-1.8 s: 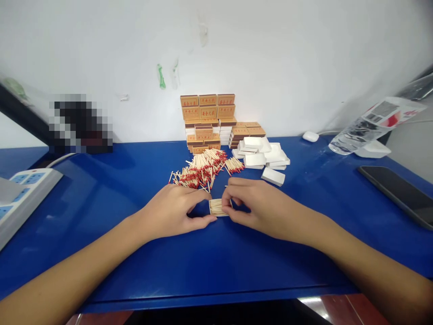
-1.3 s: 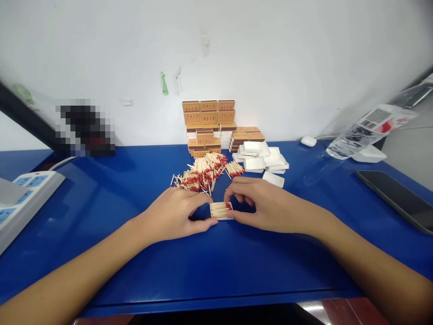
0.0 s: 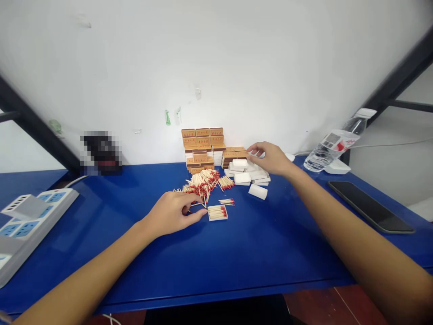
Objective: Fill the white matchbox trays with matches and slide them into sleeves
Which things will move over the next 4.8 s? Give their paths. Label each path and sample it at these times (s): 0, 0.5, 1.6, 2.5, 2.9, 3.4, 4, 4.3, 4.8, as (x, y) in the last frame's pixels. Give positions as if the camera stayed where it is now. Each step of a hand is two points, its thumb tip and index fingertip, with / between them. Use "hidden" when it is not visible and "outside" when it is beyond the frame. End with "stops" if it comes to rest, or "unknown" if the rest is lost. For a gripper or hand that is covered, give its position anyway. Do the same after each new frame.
white matchbox tray: (217, 213) (217, 213) (217, 213) (217, 213) (217, 213) (217, 213) (217, 213) (216, 211) (219, 192)
orange matchbox sleeve: (239, 150) (239, 150) (203, 192) stops
left hand: (203, 211)/(201, 204) (201, 210)/(200, 205) (201, 203)/(199, 189) stops
right hand: (248, 158)/(247, 155) (246, 161)/(243, 153) (220, 194)/(218, 190) (227, 197)/(230, 201) (221, 202)/(221, 205) (228, 200)/(231, 203) (220, 206)/(221, 208) (224, 217)/(224, 210) (225, 198)/(223, 187)

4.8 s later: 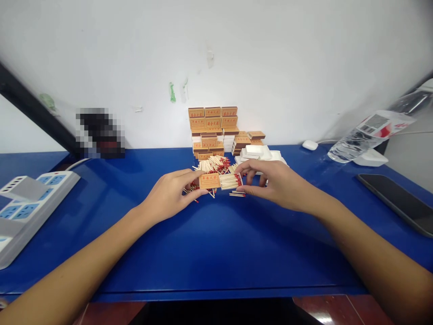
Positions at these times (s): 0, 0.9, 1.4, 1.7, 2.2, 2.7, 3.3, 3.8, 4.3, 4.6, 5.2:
orange matchbox sleeve: (210, 181) (209, 177) (215, 176) (215, 171) (177, 146) (185, 144) stops
white matchbox tray: (254, 149) (254, 149) (254, 149) (254, 149) (254, 149) (254, 149) (254, 149) (254, 149) (254, 149) (255, 150) (229, 192)
left hand: (206, 191)/(209, 174) (205, 187)/(209, 169) (208, 185)/(211, 166) (209, 180)/(211, 164) (176, 154)/(173, 143) (183, 150)/(182, 142) (184, 150)/(181, 141) (182, 151)/(181, 144) (181, 152)/(176, 147) (188, 162)/(184, 164) (219, 205)/(214, 182)
right hand: (239, 188)/(236, 175) (236, 183)/(234, 170) (231, 183)/(228, 167) (224, 197)/(220, 157) (230, 191)/(221, 160) (239, 175)/(232, 174) (238, 180)/(231, 181) (237, 181)/(231, 180) (265, 153)/(261, 152) (258, 156)/(256, 147) (240, 200)/(232, 178)

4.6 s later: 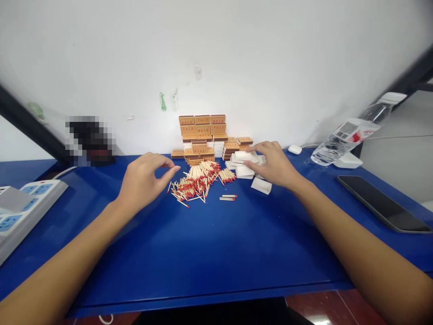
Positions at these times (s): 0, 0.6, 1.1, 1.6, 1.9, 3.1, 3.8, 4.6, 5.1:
white matchbox tray: (243, 156) (217, 197) (212, 216) (212, 216) (212, 216) (212, 214) (212, 215) stops
small bunch of red-tipped matches: (228, 198) (228, 198) (227, 197) (226, 202) (226, 203) (211, 215) (212, 221) (216, 223) (218, 223)
left hand: (178, 169)/(174, 171) (207, 211)/(203, 188) (203, 227)/(202, 209) (205, 225)/(203, 210) (205, 225)/(205, 209) (206, 221)/(206, 211) (208, 223)/(204, 214) (209, 224)/(203, 214) (209, 227)/(206, 214)
right hand: (246, 161)/(244, 153) (227, 205)/(220, 184) (228, 198)/(230, 195) (227, 201)/(233, 204) (227, 201)/(233, 206) (211, 215)/(213, 217) (213, 219)/(213, 222) (214, 222)/(212, 226) (220, 192)/(221, 197)

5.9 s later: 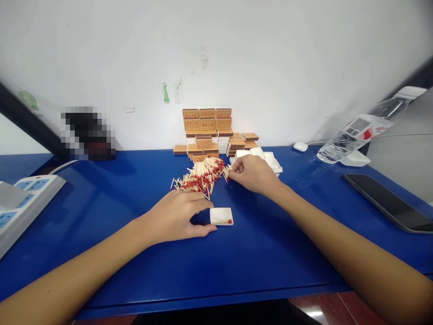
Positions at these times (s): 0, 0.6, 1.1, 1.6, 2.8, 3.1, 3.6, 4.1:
white matchbox tray: (221, 217) (219, 212) stops
small bunch of red-tipped matches: (230, 169) (218, 209) (218, 213) (217, 212) (221, 216) (221, 216) hidden hidden
small bunch of red-tipped matches: hidden hidden hidden (230, 173) (227, 171) (229, 172) (221, 199) (219, 210)
left hand: (215, 225)/(213, 210) (214, 222)/(207, 212) stops
right hand: (232, 173)/(235, 177) (222, 212)/(226, 214) (224, 212)/(224, 216) (224, 211)/(222, 214) (228, 174)/(234, 176) (232, 175)/(235, 179) (224, 203)/(230, 205) (223, 211)/(226, 213)

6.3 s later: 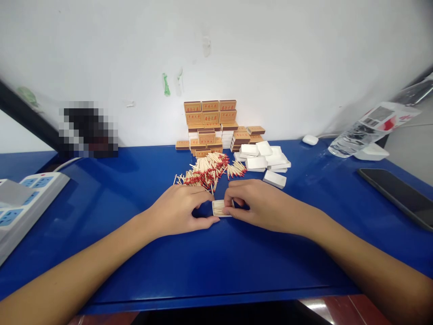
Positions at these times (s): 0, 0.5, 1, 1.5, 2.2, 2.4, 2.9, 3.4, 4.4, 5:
small bunch of red-tipped matches: hidden (233, 170) (233, 167) (236, 167) (239, 170) (239, 171) (222, 204) (223, 205) hidden hidden
small bunch of red-tipped matches: hidden hidden hidden hidden hidden hidden hidden hidden (238, 182) (222, 206)
left hand: (217, 217)/(213, 206) (217, 213)/(216, 197) (219, 217)/(217, 203) stops
right hand: (227, 208)/(234, 212) (241, 167)/(243, 170) (232, 173)/(237, 175) (235, 173)/(242, 178) (242, 178)/(245, 184) (244, 178)/(247, 182) (228, 209)/(229, 210) (230, 201)/(229, 206) (244, 187)/(246, 188) (231, 208)/(230, 207)

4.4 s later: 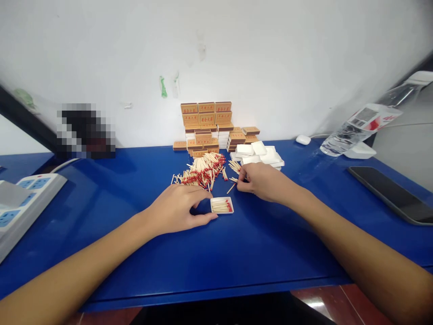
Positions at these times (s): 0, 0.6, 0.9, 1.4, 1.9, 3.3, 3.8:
small bunch of red-tipped matches: (235, 181) (219, 204) (220, 204) (219, 204) (219, 204) (221, 204) hidden
single red-tipped match: (231, 189) hidden hidden hidden hidden (231, 188) (219, 202)
right hand: (240, 186)/(243, 187) (228, 205)/(227, 204) (227, 204)/(227, 203) (230, 204)/(231, 207) (228, 205)/(229, 210) (234, 190)/(234, 191) (223, 202)/(227, 205)

